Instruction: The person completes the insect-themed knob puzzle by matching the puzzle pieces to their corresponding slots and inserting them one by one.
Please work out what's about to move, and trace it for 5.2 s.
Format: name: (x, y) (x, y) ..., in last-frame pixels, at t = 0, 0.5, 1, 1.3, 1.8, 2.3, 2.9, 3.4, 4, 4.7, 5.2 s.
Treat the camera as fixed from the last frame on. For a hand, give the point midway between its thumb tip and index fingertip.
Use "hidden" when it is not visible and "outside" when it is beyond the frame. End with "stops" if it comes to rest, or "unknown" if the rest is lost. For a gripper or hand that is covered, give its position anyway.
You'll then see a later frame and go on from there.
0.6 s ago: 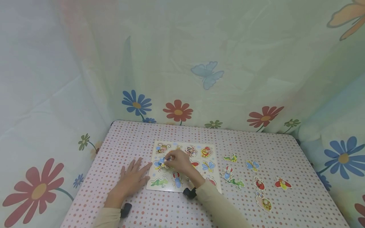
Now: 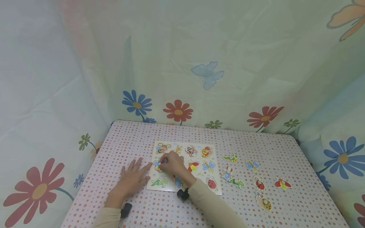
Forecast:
right hand: (167, 165) (166, 166) (171, 163) (183, 161) (208, 161) (234, 158) (240, 156) (239, 157) stops

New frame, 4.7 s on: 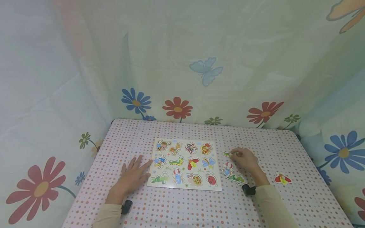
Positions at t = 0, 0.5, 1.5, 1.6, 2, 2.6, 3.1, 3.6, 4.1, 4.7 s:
green caterpillar puzzle piece: (229, 155) (229, 154) (200, 157) (197, 157) (183, 160) (175, 162) stops
right hand: (239, 155) (238, 155) (209, 157) (207, 157) (192, 159) (183, 162) (182, 162) (183, 162) (188, 157) (205, 154)

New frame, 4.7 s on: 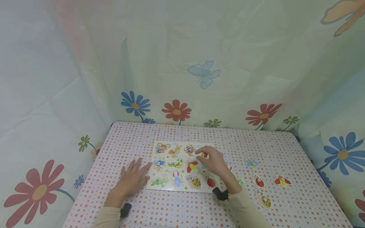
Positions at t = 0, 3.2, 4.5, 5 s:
red-winged firefly puzzle piece: (282, 181) (274, 178) (217, 164) (199, 165)
right hand: (204, 156) (286, 176) (223, 162) (207, 163)

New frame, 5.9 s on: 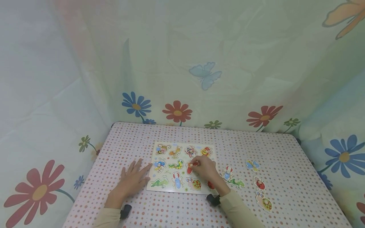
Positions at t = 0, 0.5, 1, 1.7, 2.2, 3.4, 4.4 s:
blue-winged dragonfly puzzle piece: (253, 166) (253, 166) (253, 166) (253, 166) hidden (252, 165) (240, 165)
right hand: (198, 166) (199, 166) (205, 162) (224, 163) (251, 159) (263, 166) (252, 165)

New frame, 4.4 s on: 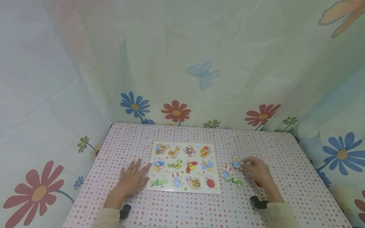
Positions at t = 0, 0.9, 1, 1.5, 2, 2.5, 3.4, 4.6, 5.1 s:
blue-winged dragonfly puzzle piece: (239, 164) (211, 165) (209, 165) stops
right hand: (250, 163) (222, 165) (221, 165) (217, 165) (217, 165) (217, 165) (238, 167) (243, 180) (245, 180)

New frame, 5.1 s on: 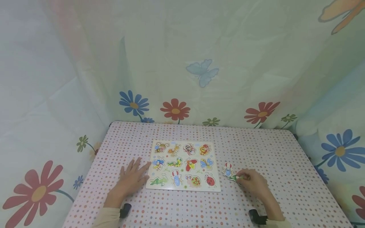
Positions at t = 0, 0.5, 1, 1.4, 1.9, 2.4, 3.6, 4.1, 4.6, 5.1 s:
green grasshopper puzzle piece: (234, 178) (234, 178) (224, 178) (203, 177) (184, 179) (167, 180) (156, 181) stops
right hand: (245, 178) (246, 178) (234, 179) (214, 177) (195, 180) (178, 180) (165, 181) (166, 179) (181, 171) (200, 168)

